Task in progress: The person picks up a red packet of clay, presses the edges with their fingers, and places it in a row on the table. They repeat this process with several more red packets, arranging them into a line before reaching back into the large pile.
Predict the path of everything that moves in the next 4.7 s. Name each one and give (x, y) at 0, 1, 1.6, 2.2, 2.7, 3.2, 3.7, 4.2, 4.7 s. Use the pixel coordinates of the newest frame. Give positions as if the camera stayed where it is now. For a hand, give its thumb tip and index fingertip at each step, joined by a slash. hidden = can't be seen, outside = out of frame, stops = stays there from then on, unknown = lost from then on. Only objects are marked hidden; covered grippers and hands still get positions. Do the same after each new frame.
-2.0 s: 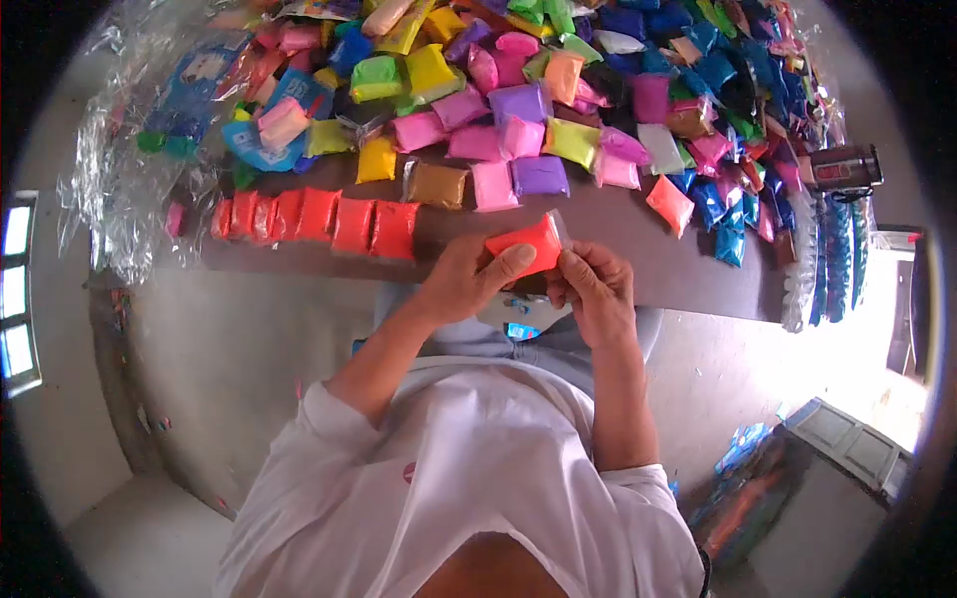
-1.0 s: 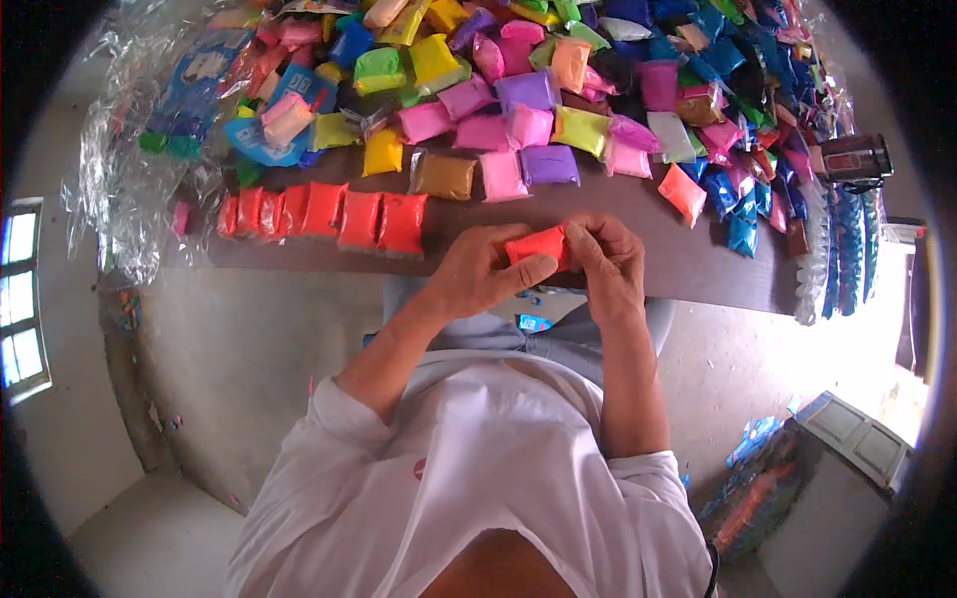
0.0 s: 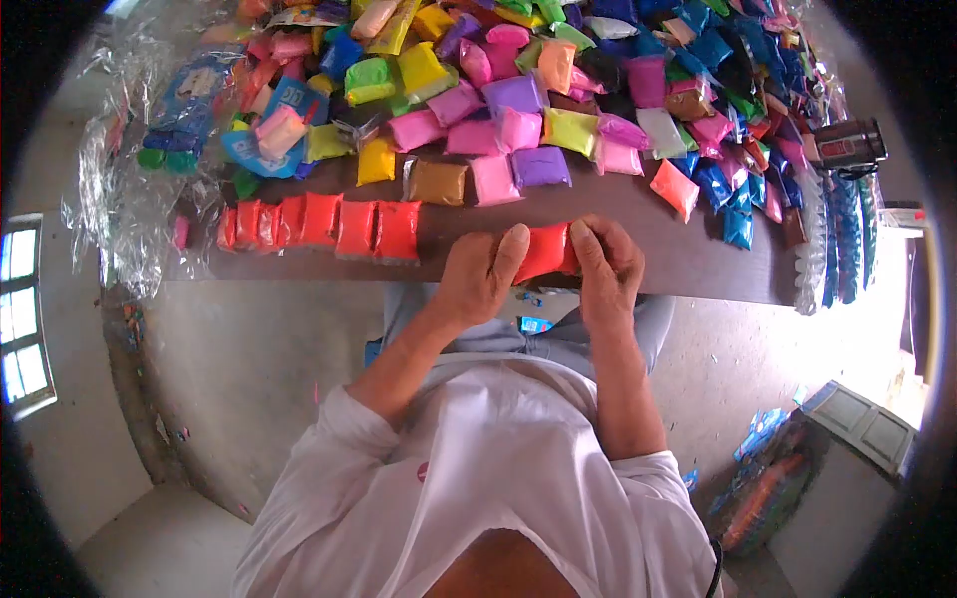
red clay packet: (544, 250) (549, 245) (540, 251) (535, 251) (535, 258) (507, 227) (447, 233) (435, 226) (438, 233)
left hand: (524, 233)/(525, 246) (511, 209)/(521, 256) (529, 243)/(526, 239) (512, 221)/(510, 240) (515, 226)/(509, 241) (482, 296)/(479, 327) (473, 303)/(470, 323) (478, 312)/(476, 295) (484, 305)/(476, 309)
right hand: (581, 230)/(574, 226) (579, 249)/(583, 236) (568, 234)/(559, 240) (564, 253)/(553, 255) (555, 255)/(558, 223) (520, 233)/(531, 228) (466, 262)/(477, 230) (437, 275)/(431, 247) (776, 171)/(791, 155)

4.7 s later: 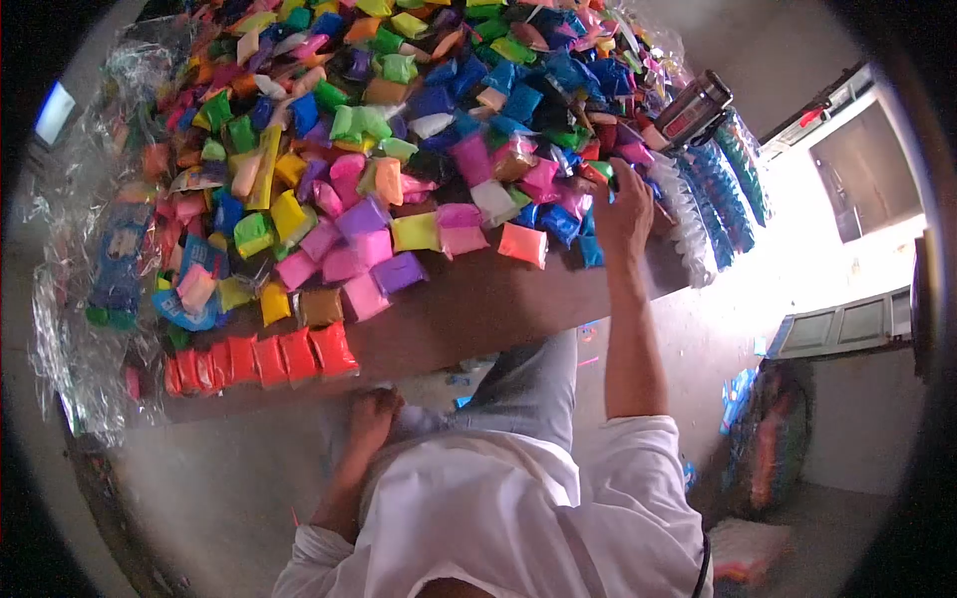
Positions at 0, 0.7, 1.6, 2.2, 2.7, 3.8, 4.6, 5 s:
red clay packet: (600, 173) (590, 216) (434, 379) (437, 381) (435, 376) (436, 373) (442, 379) (435, 364)
left hand: (397, 399)/(394, 404) (408, 399)/(410, 410) (421, 387)/(422, 390) (423, 383)/(428, 386) (420, 378)/(419, 372) (416, 372)/(422, 378) (422, 377)/(428, 400) (405, 366)/(416, 399)
right hand: (608, 182)/(618, 160) (605, 231)/(598, 217) (448, 381)/(445, 363) (450, 380)/(449, 362) (448, 368)/(443, 360) (449, 369)/(447, 360) (459, 357)/(451, 354) (463, 365)/(453, 351)

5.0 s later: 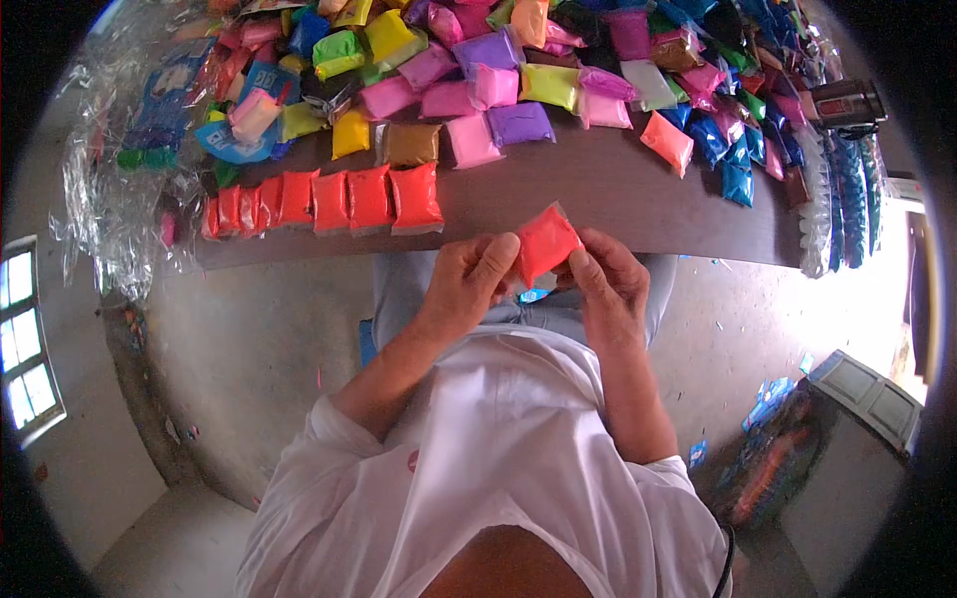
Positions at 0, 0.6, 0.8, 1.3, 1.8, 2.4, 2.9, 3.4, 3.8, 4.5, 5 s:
red clay packet: (546, 244) (546, 260) (537, 275) (530, 270) (537, 271) (540, 263) (518, 233) (523, 262) (517, 244) (519, 255) (525, 263)
left hand: (512, 236)/(509, 280) (523, 266)/(521, 291) (535, 289)/(537, 291) (540, 290)/(539, 276) (540, 290)/(534, 293) (545, 284)/(540, 300) (516, 247)/(521, 278) (533, 270)/(535, 291) (525, 250)/(536, 271) (507, 239)/(530, 267) (531, 272)/(536, 289)
right hand: (582, 255)/(570, 234) (578, 254)/(575, 252) (576, 270)/(572, 257) (561, 268)/(558, 260) (571, 258)/(559, 245) (563, 241)/(546, 238) (530, 271)/(519, 259) (556, 292)/(549, 285) (535, 279)/(530, 280) (540, 272)/(540, 276) (560, 269)/(546, 269)

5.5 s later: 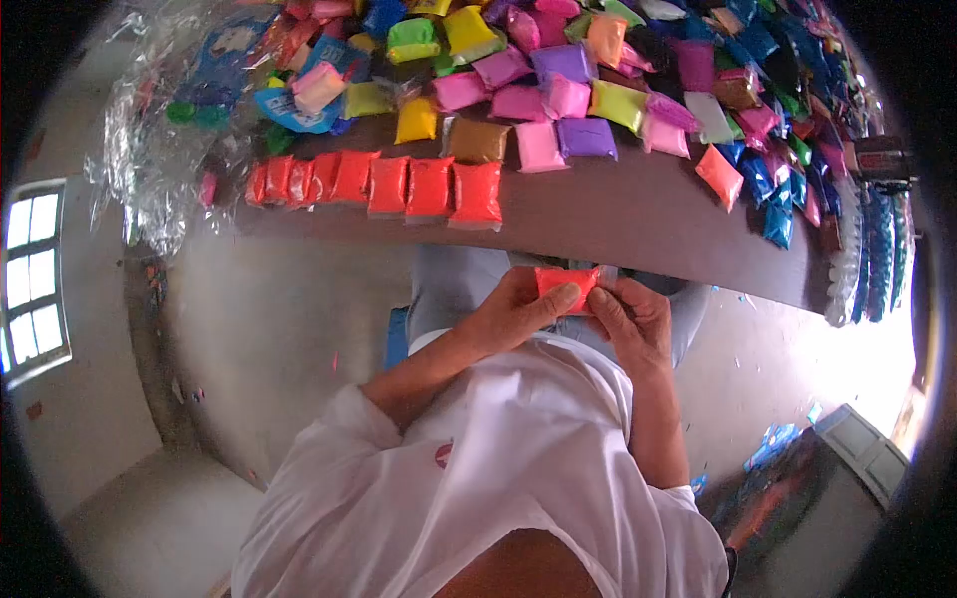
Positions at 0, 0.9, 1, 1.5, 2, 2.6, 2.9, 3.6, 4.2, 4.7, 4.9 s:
red clay packet: (567, 289) (565, 281) (569, 290) (552, 201) (529, 200) stops
red clay packet: hidden hidden hidden hidden hidden hidden (824, 125) (811, 130) (637, 278) (592, 305) (584, 301)
left hand: (572, 287)/(587, 290) (553, 261)/(564, 298) (560, 275)/(564, 310) (525, 249)/(515, 296) (530, 261)/(521, 292) (528, 260)/(511, 293) (532, 264)/(514, 289) (525, 269)/(510, 289) (593, 294)/(582, 318) (590, 304)/(585, 307) (584, 308)/(574, 308)
right hand: (595, 292)/(585, 291) (609, 284)/(612, 247) (599, 295)/(597, 267) (576, 212)/(579, 218) (546, 231)/(552, 202) (565, 228)/(571, 205) (742, 188)/(743, 177) (808, 130)/(813, 132) (659, 277)/(663, 279) (609, 291)/(603, 283) (605, 288)/(603, 280)

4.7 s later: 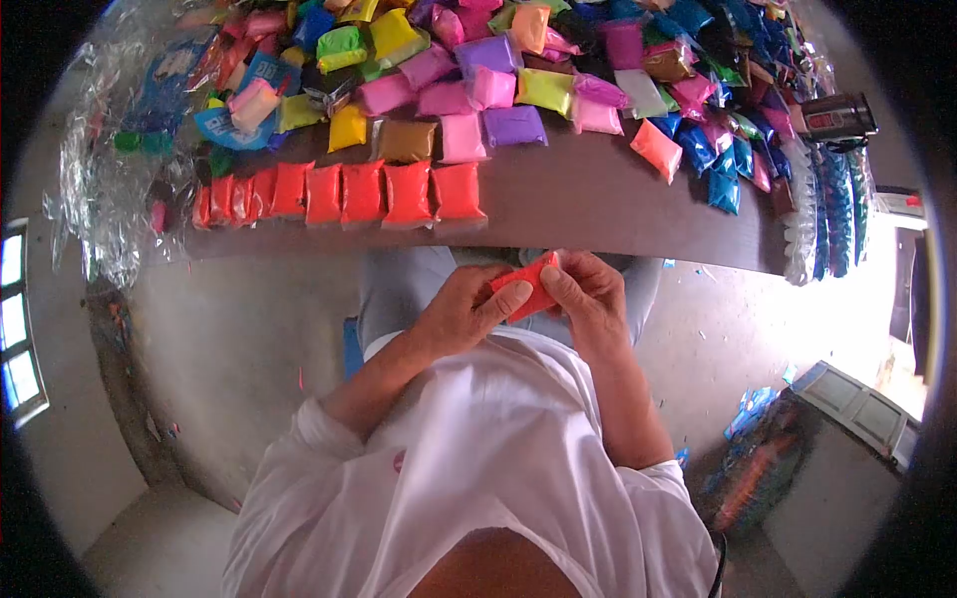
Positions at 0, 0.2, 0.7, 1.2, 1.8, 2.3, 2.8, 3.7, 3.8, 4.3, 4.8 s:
red clay packet: (526, 289) (517, 285) (522, 287) (517, 279) (513, 268) (541, 270) (518, 291) stops
left hand: (527, 288)/(527, 293) (522, 293)/(515, 295) (528, 284)/(528, 287) (519, 283)/(534, 285) (512, 269)/(514, 287) (493, 259)/(497, 304) (518, 270)/(518, 297) (509, 253)/(518, 280) (508, 255)/(521, 282) (506, 257)/(514, 291) (508, 259)/(513, 294)
right hand: (547, 273)/(541, 266) (542, 271)/(540, 264) (565, 267)/(554, 267) (530, 285)/(530, 272) (573, 271)/(563, 252) (553, 275)/(556, 261) (538, 281)/(525, 296) (540, 282)/(526, 293) (544, 282)/(529, 297) (555, 270)/(534, 280) (556, 275)/(536, 281)

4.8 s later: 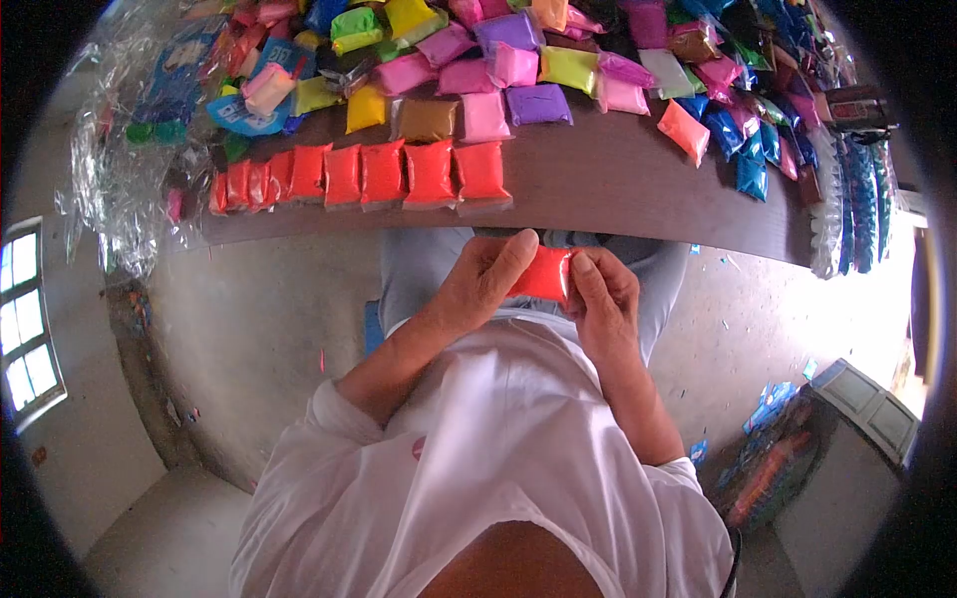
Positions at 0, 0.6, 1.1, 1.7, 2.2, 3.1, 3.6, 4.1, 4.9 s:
red clay packet: (543, 274) (541, 279) (554, 270) (548, 274) (547, 271) (542, 164) (528, 167) (521, 170) (518, 175)
left hand: (533, 240)/(539, 277) (536, 237)/(534, 275) (545, 253)/(546, 287) (544, 258)/(547, 280) (545, 250)/(545, 273) (515, 245)/(511, 275) (503, 238)/(498, 262) (503, 236)/(501, 257) (501, 245)/(497, 261)
right hand: (583, 258)/(562, 264) (559, 287)/(558, 249) (572, 268)/(558, 262) (573, 266)/(552, 257) (564, 269)/(549, 265) (565, 183)/(571, 172) (554, 189)/(572, 158) (529, 202)/(536, 167) (528, 200)/(533, 166)

